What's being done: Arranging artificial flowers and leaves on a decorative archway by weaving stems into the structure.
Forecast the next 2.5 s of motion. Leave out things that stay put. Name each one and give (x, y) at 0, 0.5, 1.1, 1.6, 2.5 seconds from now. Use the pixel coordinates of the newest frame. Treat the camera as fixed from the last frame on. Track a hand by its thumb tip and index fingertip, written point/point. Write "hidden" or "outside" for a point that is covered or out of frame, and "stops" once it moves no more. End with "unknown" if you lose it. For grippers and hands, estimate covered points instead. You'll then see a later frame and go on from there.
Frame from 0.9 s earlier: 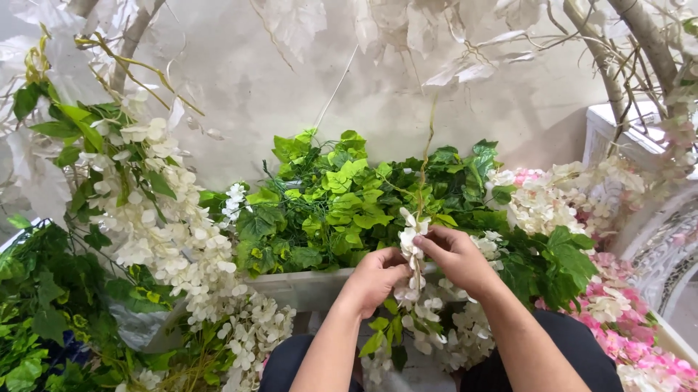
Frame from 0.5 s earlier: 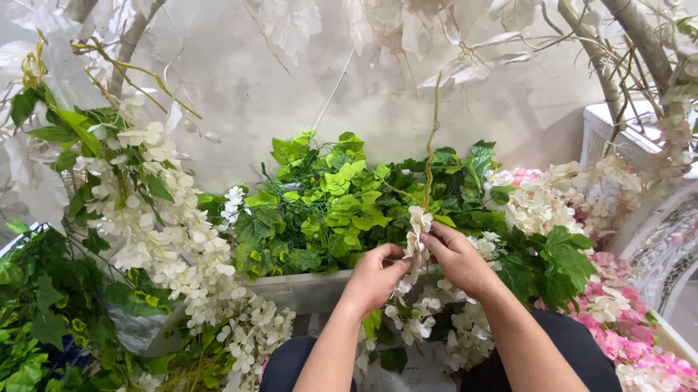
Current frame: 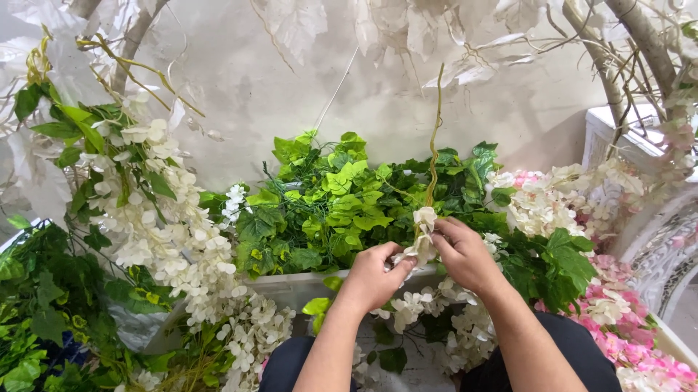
white wisteria flower stem with green leaves: (420, 248) (405, 258) (407, 260) (398, 266) (406, 268)
left hand: (413, 263)/(409, 258) (401, 242)/(401, 238) (403, 251)/(404, 240) (380, 233)/(380, 230) (391, 237)/(392, 233)
right hand: (434, 235)/(426, 226) (412, 254)/(409, 258) (413, 240)/(410, 238) (403, 264)/(405, 263) (414, 249)/(409, 250)

